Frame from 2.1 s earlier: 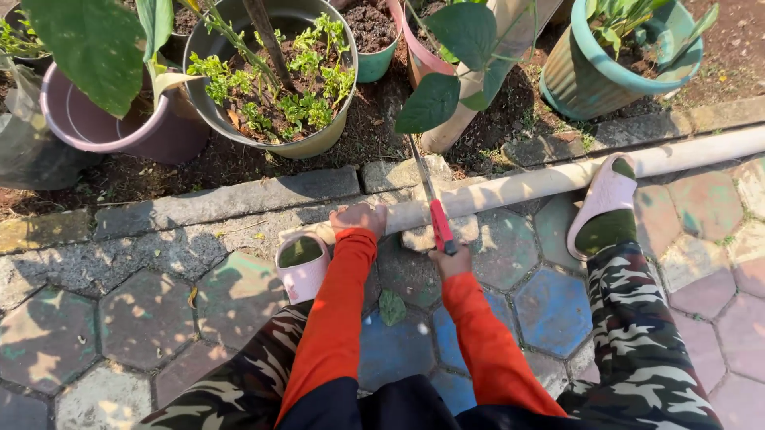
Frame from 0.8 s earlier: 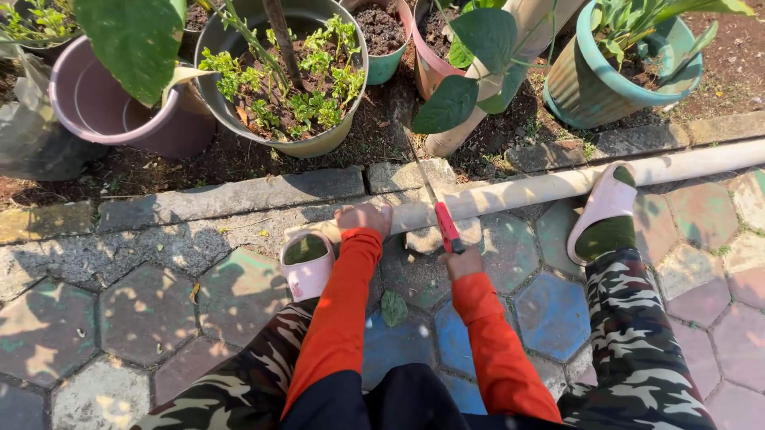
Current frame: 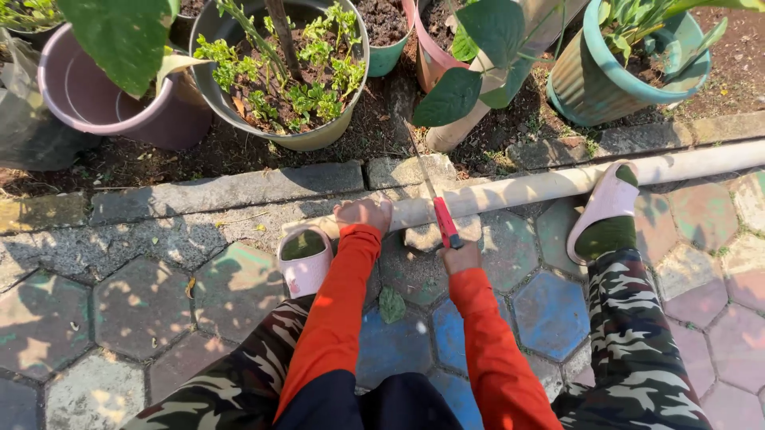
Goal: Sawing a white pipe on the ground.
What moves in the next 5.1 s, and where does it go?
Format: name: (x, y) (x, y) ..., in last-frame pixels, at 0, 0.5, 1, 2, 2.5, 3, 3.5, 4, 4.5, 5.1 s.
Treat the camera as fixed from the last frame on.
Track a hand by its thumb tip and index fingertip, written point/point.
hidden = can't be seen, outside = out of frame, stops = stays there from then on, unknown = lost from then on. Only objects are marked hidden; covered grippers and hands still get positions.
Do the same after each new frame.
red-handled hand saw: (439, 204) (439, 202) (441, 214) (446, 249) (451, 253) (449, 236) (442, 244) (435, 225) (442, 250) (434, 215)
long white pipe: (526, 189) (530, 189) (528, 187) (522, 182) (529, 183) (531, 173) (526, 185) (527, 187) (531, 184) (533, 188)
right hand: (442, 255)/(450, 257) (437, 250)/(444, 255) (440, 266)/(450, 263) (443, 294)/(450, 294) (446, 307)/(455, 299) (447, 287)/(451, 282) (440, 290)/(448, 286) (434, 269)/(442, 271) (438, 292)/(443, 297) (431, 263)/(439, 261)

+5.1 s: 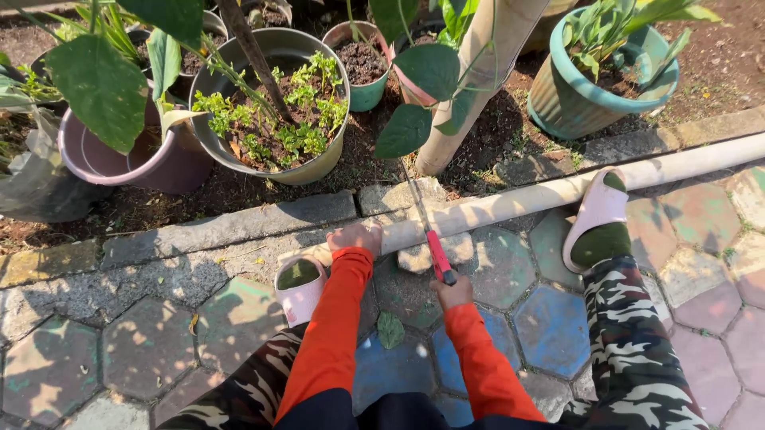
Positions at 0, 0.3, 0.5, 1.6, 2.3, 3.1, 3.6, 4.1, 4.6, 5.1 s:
red-handled hand saw: (432, 235) (445, 278) (433, 239) (458, 270) stops
long white pipe: (521, 202) (518, 200) (519, 193) (523, 199) (523, 190) (529, 193) (534, 199) (536, 208) (556, 200) (530, 208)
left hand: (375, 216)/(362, 232) (375, 221)/(361, 239) (375, 218)/(362, 237) (378, 219)/(367, 237) (378, 217)/(366, 234) (391, 243)/(377, 213) (368, 260)/(370, 232) (364, 260)/(366, 238) (374, 259)/(370, 235) (372, 262)/(370, 242)
right hand: (433, 283)/(441, 281) (444, 320)/(450, 321) (438, 285)/(444, 285) (463, 322)/(473, 328) (465, 323)/(475, 329) (453, 319)/(460, 321) (457, 322)/(464, 324) (460, 327)/(471, 336) (456, 332)/(464, 340) (461, 320)/(473, 334)

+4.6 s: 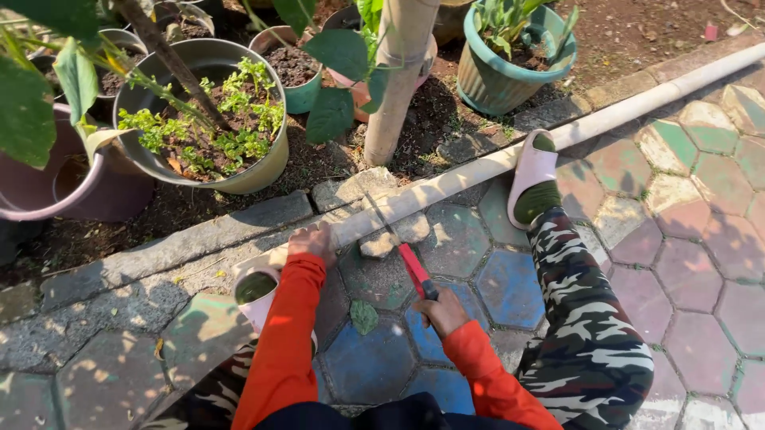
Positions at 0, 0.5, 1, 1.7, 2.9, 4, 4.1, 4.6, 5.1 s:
red-handled hand saw: (404, 248) (408, 247) (409, 256) (420, 266) (389, 218) (414, 255) (402, 230) (396, 220) (398, 219)
long white pipe: (490, 166) (467, 176) (468, 186) (475, 184) (471, 182) stops
left hand: (331, 251)/(323, 227) (328, 253)/(323, 234) (326, 259)/(320, 249) (325, 257)/(317, 251) (327, 253)/(320, 247) stops
right hand: (417, 304)/(426, 310) (420, 291)/(433, 303) (420, 303)/(433, 314) (432, 320)/(446, 332) (396, 260)/(405, 265) (428, 305)/(438, 310) (410, 277)/(420, 280) (406, 265)/(418, 269) (406, 265)/(419, 268)

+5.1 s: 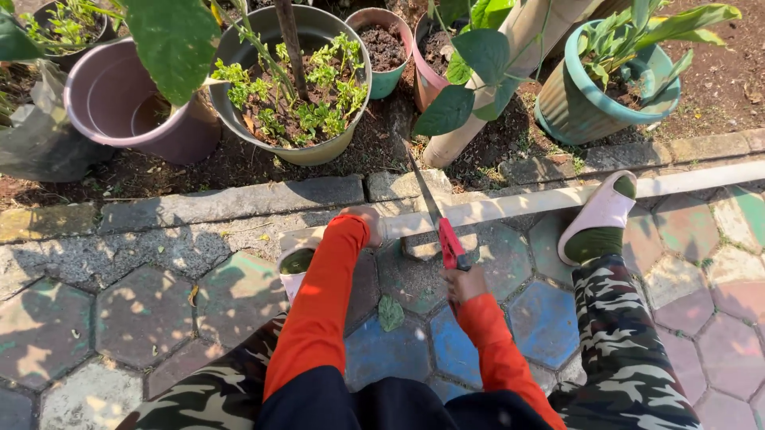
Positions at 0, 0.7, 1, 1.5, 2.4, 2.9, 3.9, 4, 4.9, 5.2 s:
red-handled hand saw: (445, 225) (450, 252) (462, 279) (468, 277) (453, 244) (446, 224) (443, 222) (441, 214) (444, 218) (446, 223)
long white pipe: (526, 203) (523, 206) (529, 210) (528, 203) (531, 203) (557, 194) (526, 201) (530, 199) stops
left hand: (369, 239)/(362, 232) (370, 238)/(365, 234) (372, 241)/(366, 234) (369, 237)/(364, 231) (375, 234)/(367, 227) (391, 244)/(363, 213) (396, 220)/(358, 235) (396, 218)/(359, 230) (396, 212)/(359, 227) (396, 210)/(359, 229)
right hand: (442, 272)/(454, 279) (447, 301)/(457, 307) (461, 334)/(472, 341) (469, 332)/(479, 339) (452, 296)/(461, 303) (445, 277)/(443, 274) (441, 267)/(450, 274) (440, 260)/(451, 265) (445, 262)/(457, 268) (444, 272)/(453, 281)

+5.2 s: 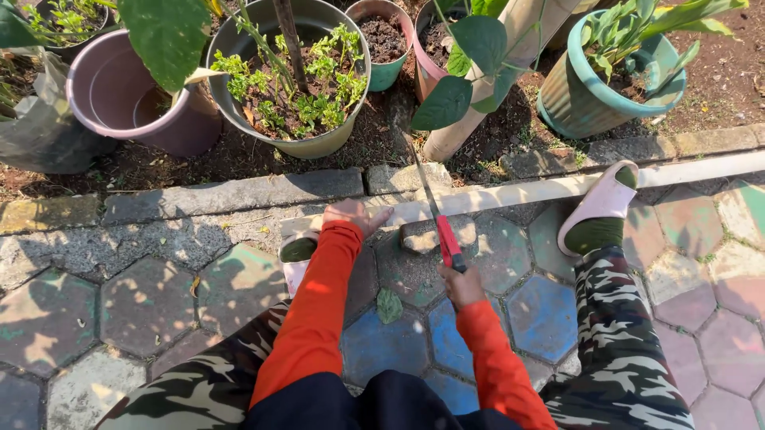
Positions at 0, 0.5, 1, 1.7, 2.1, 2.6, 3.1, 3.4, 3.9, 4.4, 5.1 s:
red-handled hand saw: (441, 221) (440, 217) (442, 225) (445, 221) (450, 230) (441, 206) (445, 212) (455, 245) (451, 228) (457, 235) (462, 243)
left hand: (391, 209)/(354, 228) (391, 207)/(354, 223) (389, 204)/(354, 222) (394, 205)/(358, 216) (394, 206)/(359, 217) (395, 204)/(359, 218) (396, 205)/(360, 216) (397, 205)/(362, 222) (397, 208)/(365, 218) (398, 208)/(364, 215) (398, 206)/(364, 221)
right hand: (439, 271)/(448, 279) (438, 266)/(449, 273) (441, 274)/(453, 283) (444, 270)/(452, 281) (448, 280)/(457, 289) (442, 257)/(451, 264) (445, 259)/(455, 267) (456, 296)/(467, 303) (452, 281)/(465, 289) (455, 285)/(467, 292) (465, 303)/(475, 305)

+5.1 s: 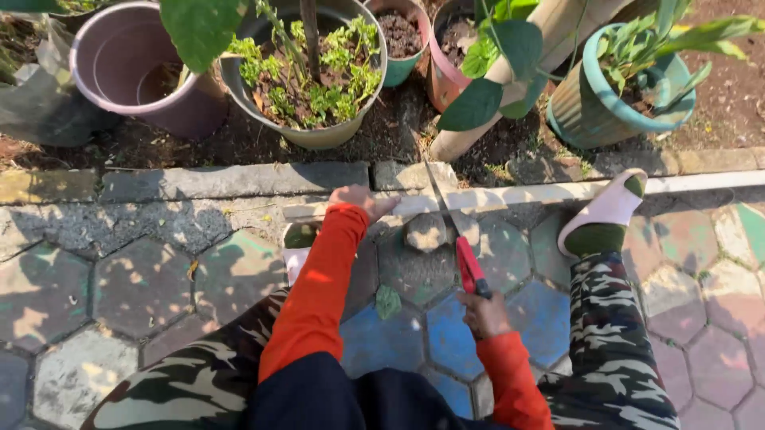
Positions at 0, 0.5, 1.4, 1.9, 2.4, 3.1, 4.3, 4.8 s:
red-handled hand saw: (460, 242) (455, 223) (455, 232) (451, 221) (444, 206) (453, 238) (452, 215) (461, 235)
right hand: (459, 302)/(469, 305) (455, 272)/(466, 283) (453, 283)/(465, 293) (449, 274)/(457, 280) (440, 256)/(448, 263) (446, 285)/(457, 292) (450, 269)/(459, 274) (459, 289)/(473, 295)

